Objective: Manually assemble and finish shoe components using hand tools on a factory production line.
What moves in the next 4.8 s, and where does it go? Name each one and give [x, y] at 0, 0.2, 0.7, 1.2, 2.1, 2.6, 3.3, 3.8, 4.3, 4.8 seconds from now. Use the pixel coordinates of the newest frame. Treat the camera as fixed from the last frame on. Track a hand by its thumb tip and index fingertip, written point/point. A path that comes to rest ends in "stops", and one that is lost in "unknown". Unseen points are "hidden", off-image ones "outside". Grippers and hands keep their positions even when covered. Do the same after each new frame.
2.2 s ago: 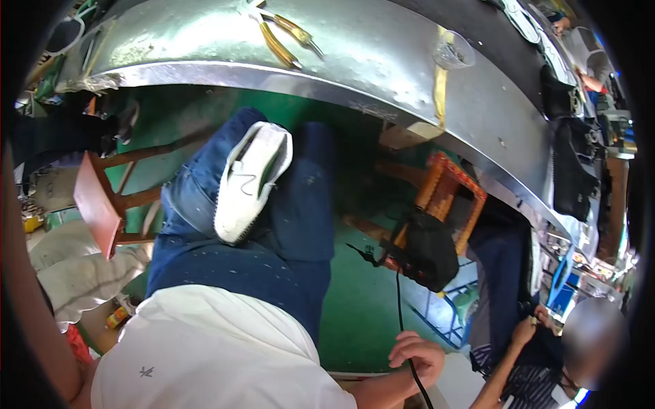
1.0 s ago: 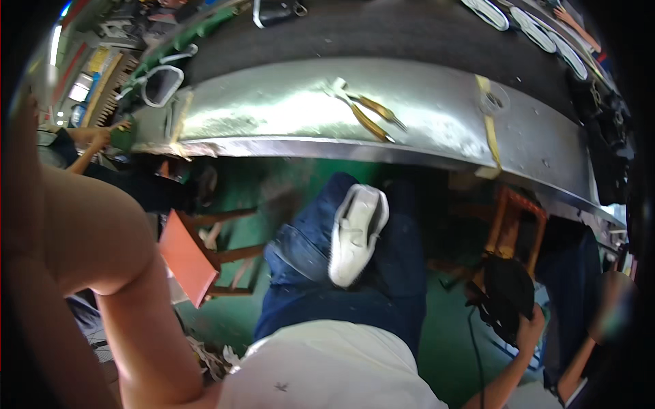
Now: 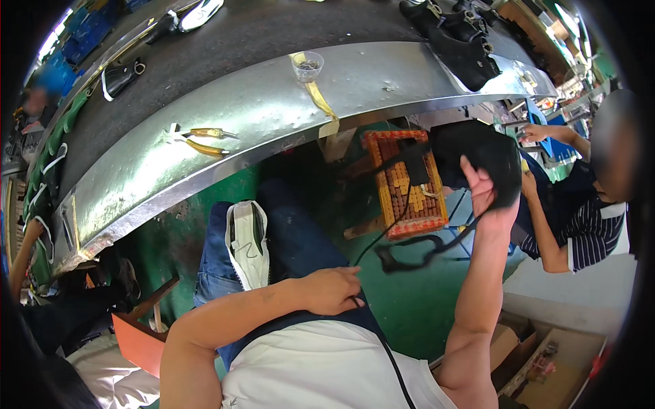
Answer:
black waist bag: [479, 162] [479, 155] [427, 201] [415, 199] [418, 208] [422, 229] [434, 262] [429, 256] stops
black cable: [366, 307] [350, 316] [331, 331] [414, 363] [461, 347] [463, 349] [456, 370] [443, 382] [382, 297] [382, 297]
small orange woven stool: [404, 184] [404, 184] [404, 184] [404, 184] [400, 187] [396, 205] [400, 237] [396, 226] stops
left hand: [357, 306]/[347, 298] [346, 300]/[332, 298] [337, 330]/[323, 324] [430, 370]/[405, 360] [463, 352]/[448, 349] [467, 353]/[458, 348] [460, 372]/[462, 366] [435, 383]/[460, 366] [248, 259]/[239, 240] [190, 125]/[188, 118]
right hand: [507, 165]/[496, 145] [508, 164]/[499, 149] [443, 199]/[438, 193] [444, 208]/[451, 190] [430, 232]/[409, 229] [429, 251]/[412, 249] [435, 279]/[422, 279] [378, 319]/[379, 321] [560, 250]/[549, 252] [333, 47]/[337, 42]

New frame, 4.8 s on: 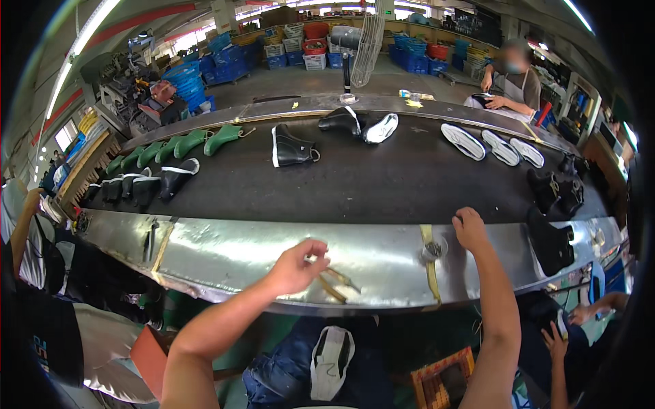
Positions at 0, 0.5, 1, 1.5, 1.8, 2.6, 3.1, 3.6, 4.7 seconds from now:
black ankle boot with white sole: [332, 362] [332, 362] [332, 362] [332, 362] [332, 362] [332, 362] [333, 361] [338, 367] [366, 350]
black smartphone: [455, 383] [455, 383] [455, 383] [455, 383] [455, 383] [453, 364] [459, 354] [440, 365] [441, 381]
black ankle boot with white sole: [380, 128] [379, 127] [372, 142] [304, 193] [239, 228] [228, 261] stops
black ankle boot with white sole: [341, 122] [342, 119] [340, 128] [271, 171] [219, 208] [192, 242] stops
left hand: [326, 260]/[325, 250] [374, 141]/[354, 131] [361, 148]/[341, 142] [275, 182]/[261, 177] [194, 226]/[191, 213] [225, 321]/[204, 302] [344, 337]/[330, 314] [359, 341]/[357, 315] [433, 386]/[450, 366]
right hand: [453, 221]/[456, 214] [447, 225]/[454, 218] [446, 227]/[454, 217] [470, 278]/[476, 268] [410, 392]/[411, 372] [427, 375]/[443, 361] [451, 371]/[475, 352] [441, 382]/[459, 363] outside/[460, 405]

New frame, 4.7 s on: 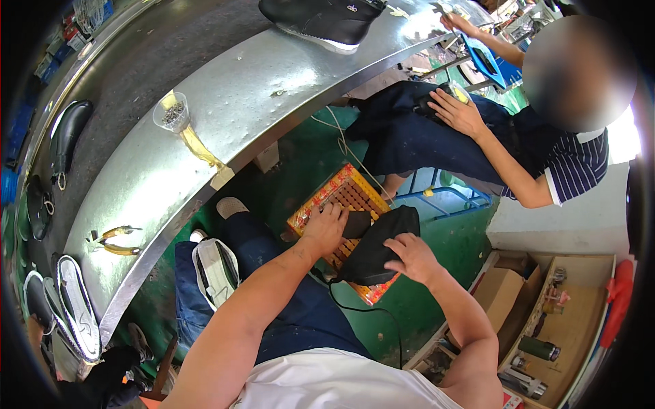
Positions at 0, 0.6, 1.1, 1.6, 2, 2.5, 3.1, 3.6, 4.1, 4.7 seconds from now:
black ankle boot with white sole: [216, 272] [216, 272] [226, 296] [225, 310] [221, 315] [200, 377] [197, 377] [191, 372] [191, 365] [194, 358]
yellow-handled lasting pliers: [116, 240] [116, 240] [116, 240] [116, 240] [116, 240] [116, 240] [116, 240] [143, 283] [207, 333] [187, 329]
black waist bag: [378, 245] [373, 265] [369, 247] stops
black smartphone: [353, 224] [349, 218] [336, 224] stops
left hand: [343, 240]/[344, 209] [324, 238]/[315, 210] [213, 261]/[199, 251] [201, 266]/[197, 258] [202, 273]/[197, 258] [196, 345]/[151, 325] [182, 346]/[161, 332] [171, 347]/[155, 334] [172, 341]/[154, 325] [179, 342]/[160, 326]
right hand: [388, 266]/[390, 248] [386, 261]/[388, 252] [391, 191]/[386, 193] [430, 94]/[399, 96] [407, 132]/[401, 134] [206, 341]/[175, 328] [148, 309]/[137, 295] [162, 301]/[163, 297] [226, 349]/[224, 343] [203, 344]/[203, 330]

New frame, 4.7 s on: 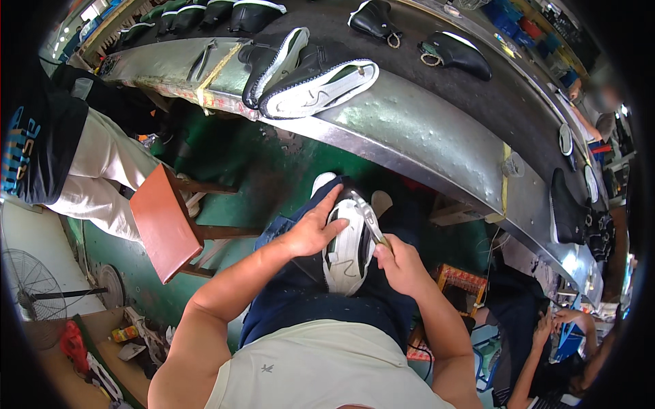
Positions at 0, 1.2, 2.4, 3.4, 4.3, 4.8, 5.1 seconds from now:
black ankle boot with white sole: [348, 245] [362, 241] [369, 251] [373, 243] [378, 250] [375, 252] [381, 251]
yellow-handled lasting pliers: [375, 229] [382, 247] [386, 257] [393, 251] [401, 246] [395, 235] [426, 281]
left hand: [345, 222]/[336, 192] [533, 271]/[557, 235] unknown
right hand: [376, 252]/[377, 244] [370, 264]/[372, 255] [376, 272]/[372, 262] [383, 268]/[379, 257] [398, 265]/[403, 252] [394, 254]/[399, 244] [425, 293]/[424, 295]

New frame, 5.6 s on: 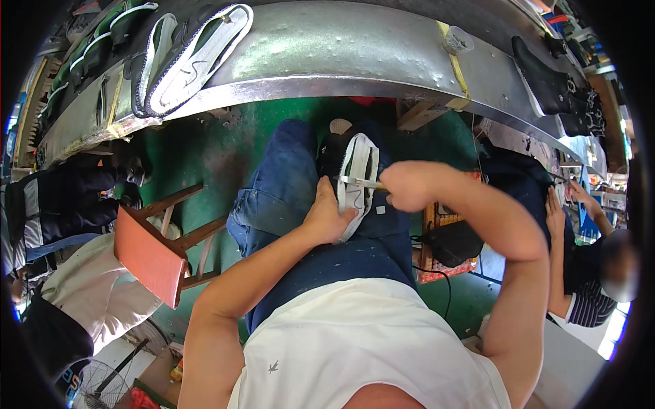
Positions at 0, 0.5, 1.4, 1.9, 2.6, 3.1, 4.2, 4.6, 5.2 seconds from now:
black ankle boot with white sole: [354, 184] [341, 181] [346, 184] [353, 185] [343, 161] [348, 178] [352, 182] [358, 178] [354, 173]
yellow-handled lasting pliers: [368, 184] [353, 186] [375, 171] [361, 161] [406, 194] [389, 203] [378, 188] [381, 197] [381, 174]
left hand: [349, 209]/[322, 175] [307, 165]/[324, 176] [341, 184]/[336, 158] [348, 201]/[335, 170] [330, 174]/[329, 124] [331, 151]/[342, 155] [337, 179]/[332, 169] [352, 202]/[336, 162] [352, 186]/[329, 148]
right hand: [398, 202]/[400, 197] [362, 205]/[365, 196] [381, 189]/[389, 191] [370, 177]/[377, 182] [409, 197]/[399, 206] [396, 228]/[392, 216] [395, 195]/[394, 185] [395, 200]/[388, 185] [390, 191]/[391, 190]

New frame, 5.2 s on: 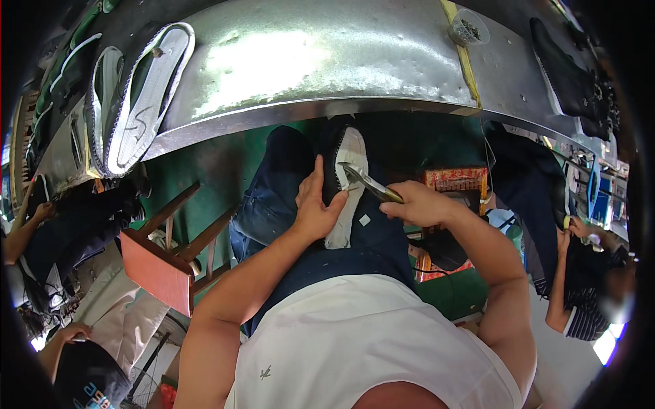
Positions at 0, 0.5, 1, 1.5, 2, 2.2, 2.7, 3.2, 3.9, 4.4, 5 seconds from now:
black ankle boot with white sole: [345, 184] [350, 184] [352, 187] [351, 186] [348, 186] [350, 186] [350, 187] [349, 185] [316, 149] [328, 150] [363, 42]
yellow-handled lasting pliers: [374, 185] [374, 196] [370, 156] [368, 158] [376, 222] [361, 220] [384, 221] [397, 210] [371, 226] [384, 231] [384, 231]
left hand: [344, 198]/[315, 158] [346, 196]/[349, 162] [348, 192]/[355, 164] [348, 192]/[322, 154] [353, 195]/[335, 154] [354, 195]/[334, 155] [341, 220]/[319, 178] [356, 172]/[337, 157] [265, 139]/[321, 133] [272, 130]/[320, 119] [279, 173]/[288, 161]
right hand: [383, 207]/[385, 202] [378, 214]/[371, 215] [384, 170]/[381, 178] [377, 188]/[384, 198] [388, 248]/[381, 229] [381, 245]/[379, 228] [390, 251]/[395, 246] [399, 229]/[394, 236] [372, 249]/[381, 215] [325, 234]/[357, 157] [411, 75]/[387, 47]

